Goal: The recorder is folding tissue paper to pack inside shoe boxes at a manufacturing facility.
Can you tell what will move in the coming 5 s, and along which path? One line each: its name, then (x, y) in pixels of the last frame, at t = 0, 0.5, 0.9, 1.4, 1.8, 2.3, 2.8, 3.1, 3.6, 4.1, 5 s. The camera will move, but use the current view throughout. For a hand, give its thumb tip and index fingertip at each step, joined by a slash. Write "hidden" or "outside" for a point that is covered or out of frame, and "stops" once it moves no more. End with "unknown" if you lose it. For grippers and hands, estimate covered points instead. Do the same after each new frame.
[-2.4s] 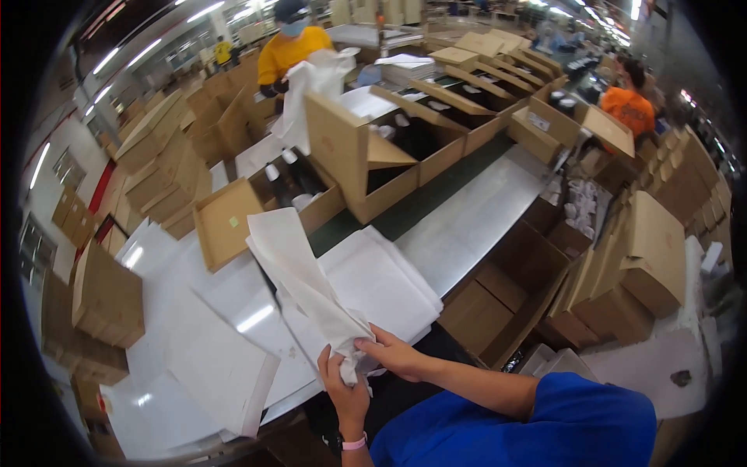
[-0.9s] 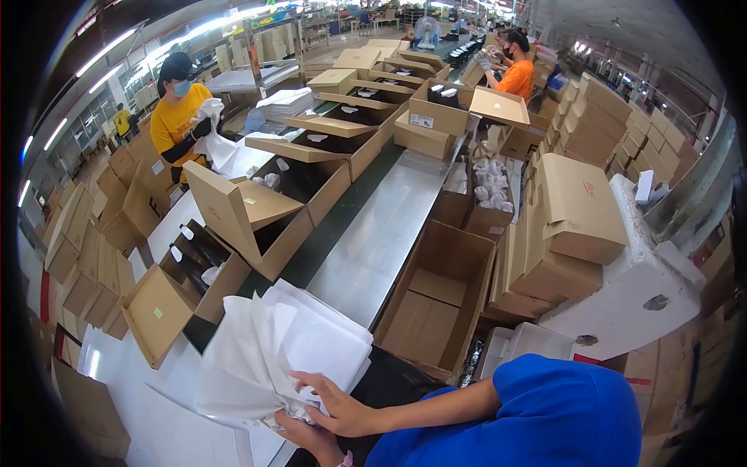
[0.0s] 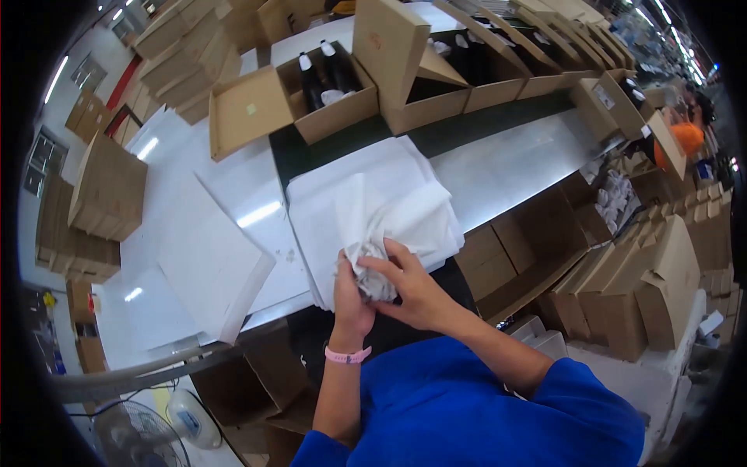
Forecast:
crumpled off-white tissue paper: (379, 233) (378, 223) (372, 230) (363, 227) (363, 226) (359, 223) (359, 222) (361, 214) (361, 212) (368, 197) (372, 224)
white wrapping tissue sheet: (350, 204) (350, 204) (350, 204) (357, 231) (359, 231) (361, 230) (362, 230) (367, 228) stops
left hand: (342, 257)/(367, 244) (366, 285)/(357, 270) (365, 288)/(359, 283) (357, 271)/(342, 254) (362, 277)/(351, 253) (355, 275)/(347, 245) (359, 277)/(349, 248) (380, 262)/(366, 237) (369, 243)/(364, 237) (360, 220)/(357, 203) (377, 266)/(374, 246)
right hand: (378, 305)/(362, 263) (404, 254)/(384, 241) (400, 265)/(379, 253) (389, 264)/(370, 242) (389, 256)/(372, 238) (385, 253)/(370, 236) (382, 254)/(368, 235) (383, 251)/(368, 237) (383, 248)/(373, 224) (380, 239)/(371, 223) (382, 253)/(378, 238)

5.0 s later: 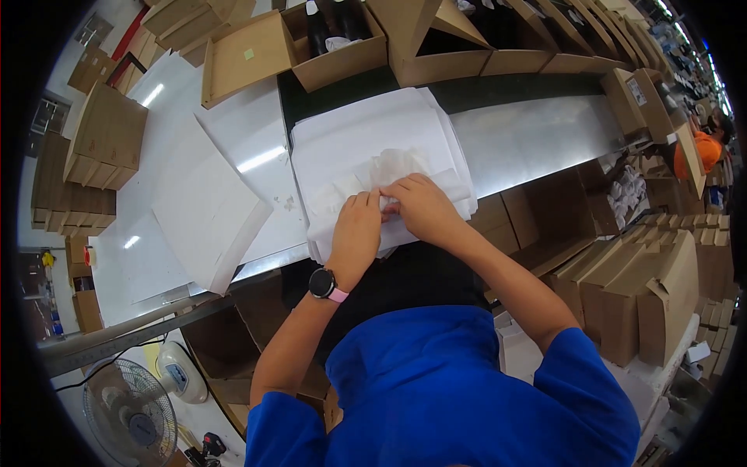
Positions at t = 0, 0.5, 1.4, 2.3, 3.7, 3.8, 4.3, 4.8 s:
white wrapping tissue sheet: (381, 173) (377, 173) (379, 153) (404, 180) (346, 214) (348, 218) (340, 238) (334, 248)
left hand: (382, 221)/(382, 199) (375, 189)/(375, 176) (383, 159)/(377, 144) (394, 191)/(389, 181) (356, 216)/(362, 196) (359, 221)/(366, 200) (322, 206)/(350, 194) (317, 224)/(342, 211)
right hand: (390, 207)/(387, 191) (388, 195)/(383, 179) (384, 150)/(383, 145) (444, 165)/(450, 152) (361, 244)/(361, 210) (363, 249)/(361, 215) (363, 282)/(346, 252) (353, 299)/(320, 317)

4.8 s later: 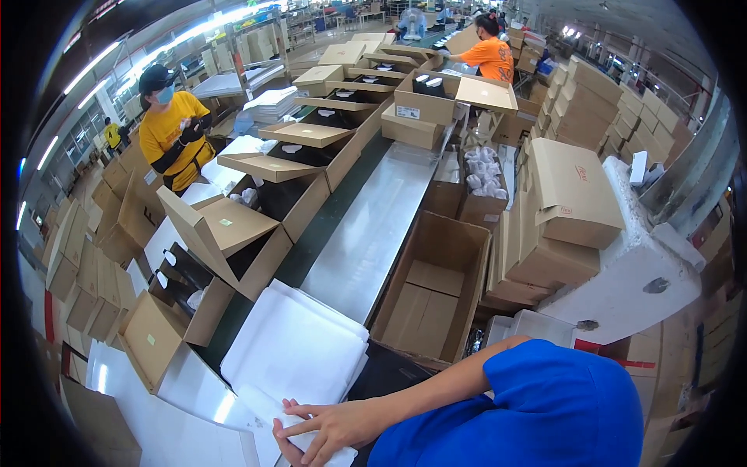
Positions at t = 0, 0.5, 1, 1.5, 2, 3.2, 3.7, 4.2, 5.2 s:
white wrapping tissue sheet: (298, 431) (311, 422) (312, 399) (339, 403) (350, 431) (320, 407) (334, 431) (329, 424) (330, 422)
left hand: (279, 424)/(290, 405) (301, 419)/(301, 403) (307, 419)/(315, 394) (360, 431)/(358, 411) (328, 424)/(354, 414) (321, 414)/(281, 409) (344, 443)/(319, 417) (334, 424)/(318, 412) (323, 419)/(301, 410)
right hand: (332, 451)/outside (341, 449)/(326, 462) (321, 411)/(296, 372) (308, 379)/(295, 380) (347, 423)/(320, 421) (333, 409)/(320, 391) (354, 434)/(322, 419) (342, 426)/(317, 410) (339, 426)/(312, 401)

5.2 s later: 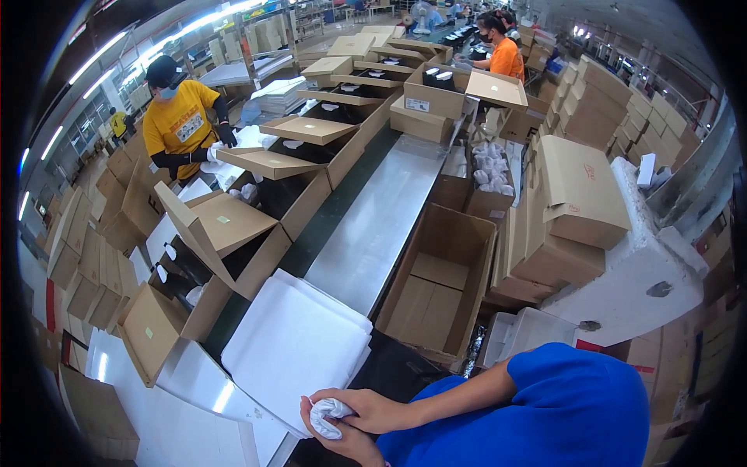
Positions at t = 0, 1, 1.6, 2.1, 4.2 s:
white wrapping tissue sheet: (329, 417) (326, 437) (329, 429) (270, 290) (308, 109)
left hand: (323, 413)/(301, 404) (343, 434)/(287, 402) (337, 425)/(304, 403) (292, 424)/(288, 401) (227, 446)/(210, 446)
right hand: (339, 421)/(312, 395) (333, 409)/(307, 405) (310, 401)/(316, 418) (303, 287)/(276, 275) unknown

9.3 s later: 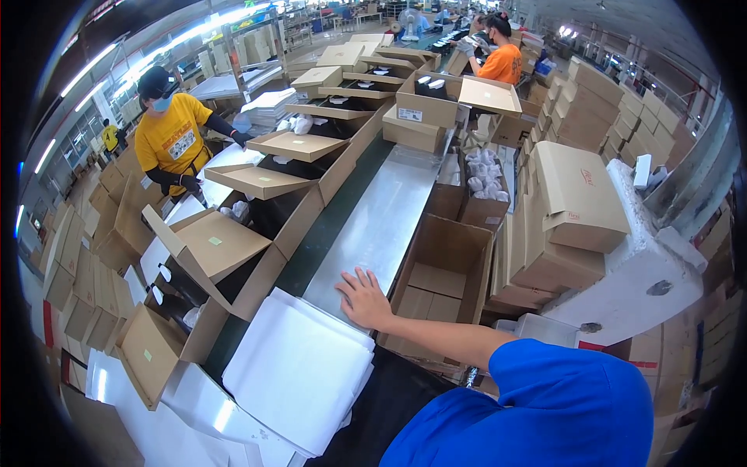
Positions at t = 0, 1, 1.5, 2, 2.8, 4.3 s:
off-white tissue paper sheets: (193, 440) (193, 440) (193, 440) (202, 451) outside outside

